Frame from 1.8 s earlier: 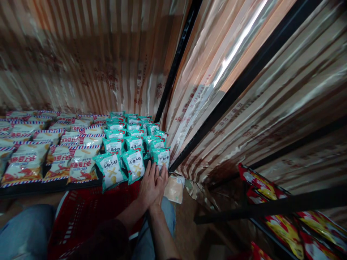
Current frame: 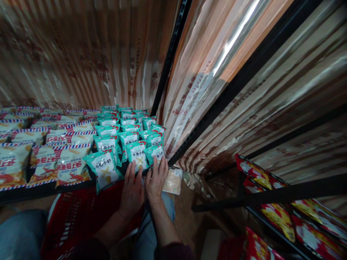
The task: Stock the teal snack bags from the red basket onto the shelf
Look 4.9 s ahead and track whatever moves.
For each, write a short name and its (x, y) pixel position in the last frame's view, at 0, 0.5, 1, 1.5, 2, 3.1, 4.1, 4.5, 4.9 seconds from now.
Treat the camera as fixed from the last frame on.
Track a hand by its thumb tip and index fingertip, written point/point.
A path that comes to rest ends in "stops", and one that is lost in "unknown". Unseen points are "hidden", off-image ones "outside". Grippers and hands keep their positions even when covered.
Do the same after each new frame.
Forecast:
teal snack bag: (104, 169) (104, 169) (104, 169) (104, 169) (104, 169) (109, 159) (107, 158) stops
left hand: (139, 182)/(144, 168) (140, 182)/(144, 169) (139, 181)/(145, 170) (139, 183)/(144, 172) (133, 189)/(140, 178) (107, 183)/(109, 169) (106, 188)/(107, 173) (105, 188)/(105, 173) (103, 182)/(99, 167)
right hand: (152, 169)/(155, 157) (153, 163)/(156, 152) (155, 160)/(162, 150) (154, 164)/(159, 153) (152, 166)/(156, 154) (116, 181)/(113, 167) (115, 187)/(110, 174) (112, 187)/(109, 174) (114, 183)/(116, 168)

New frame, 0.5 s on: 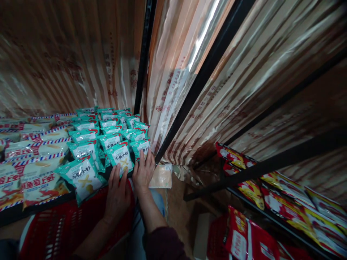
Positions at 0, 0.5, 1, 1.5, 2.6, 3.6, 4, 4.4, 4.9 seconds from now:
teal snack bag: (83, 178) (83, 178) (83, 178) (83, 178) (89, 165) (87, 165) (86, 164) (85, 167) (85, 167)
teal snack bag: (142, 149) (143, 147) (143, 150) (141, 151) (142, 157) stops
left hand: (126, 183)/(130, 170) (126, 183)/(130, 171) (126, 185)/(131, 173) (120, 193)/(126, 179) (89, 192)/(90, 177) (88, 197)/(87, 181) (87, 197)/(85, 181) (85, 191)/(77, 176) (84, 189)/(74, 175)
right hand: (139, 162)/(141, 150) (141, 159)/(147, 148) (140, 163)/(144, 151) (138, 165)/(140, 153) (100, 187)/(95, 174) (99, 193)/(91, 181) (96, 195)/(90, 182) (97, 191)/(97, 174) (100, 185)/(98, 169)

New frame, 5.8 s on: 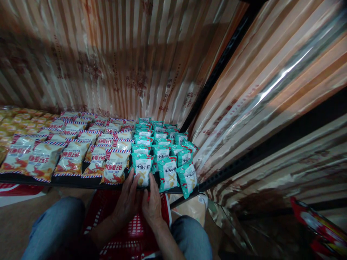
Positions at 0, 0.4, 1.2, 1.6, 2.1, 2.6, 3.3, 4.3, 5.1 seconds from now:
right hand: (147, 190)/(151, 175) (147, 190)/(151, 175) (145, 188)/(151, 174) (145, 185)/(150, 171) (145, 185)/(150, 171) (145, 184)/(151, 172) (147, 184)/(151, 171) (162, 184)/(174, 176) (160, 180)/(177, 170)

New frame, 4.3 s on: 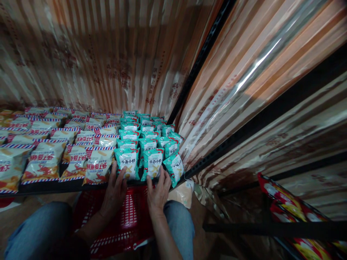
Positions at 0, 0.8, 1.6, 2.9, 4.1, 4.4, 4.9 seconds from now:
teal snack bag: (175, 168) (176, 168) (172, 164) (175, 157) (172, 164) stops
right hand: (150, 176)/(161, 167) (147, 173)/(164, 161) (168, 170)/(178, 157) (169, 160)/(181, 152) (132, 189)/(130, 175) (132, 185)/(131, 170) (127, 182)/(125, 170)

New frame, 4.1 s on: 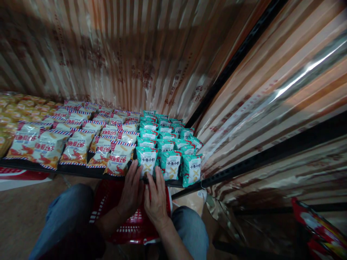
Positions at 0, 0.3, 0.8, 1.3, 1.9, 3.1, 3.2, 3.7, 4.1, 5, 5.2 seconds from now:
teal snack bag: (147, 161) (148, 161) (147, 161) (147, 161) (146, 160) (146, 163) (145, 162) (150, 169) (149, 167) (148, 160) (149, 162)
left hand: (140, 181)/(142, 168) (142, 179)/(144, 166) (138, 181)/(141, 168) (125, 172)/(126, 158) (127, 169)/(126, 156) (139, 179)/(137, 166) (138, 178)/(137, 164) (140, 182)/(136, 164) (140, 174)/(138, 166) (143, 179)/(150, 168) (145, 179)/(153, 170)
right hand: (149, 187)/(148, 173) (149, 183)/(150, 169) (144, 180)/(144, 167) (142, 175)/(143, 163) (141, 175)/(143, 163) (146, 179)/(156, 165) (145, 180)/(154, 165) (152, 175)/(152, 168) (150, 176)/(155, 165) (151, 180)/(151, 167) (166, 180)/(173, 167)

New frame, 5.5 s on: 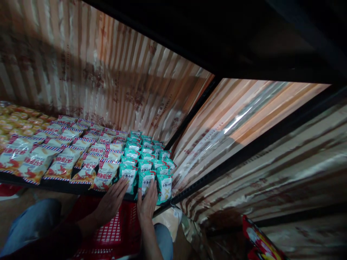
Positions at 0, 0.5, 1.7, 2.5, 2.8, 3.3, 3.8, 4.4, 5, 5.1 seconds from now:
left hand: (119, 196)/(130, 185) (116, 197)/(131, 185) (116, 198)/(130, 186) (158, 195)/(159, 180) (161, 189)/(165, 176) (157, 194)/(166, 181) (162, 178)/(158, 165) (162, 178)/(161, 166) (162, 177)/(164, 167) (163, 177)/(165, 167)
right hand: (141, 189)/(153, 179) (145, 187)/(155, 179) (140, 189)/(153, 181) (175, 174)/(178, 170) (176, 165)/(178, 164) (174, 166)/(178, 165) (174, 165)/(179, 165) (172, 163)/(175, 161) (178, 163)/(183, 161) (177, 168)/(182, 163)

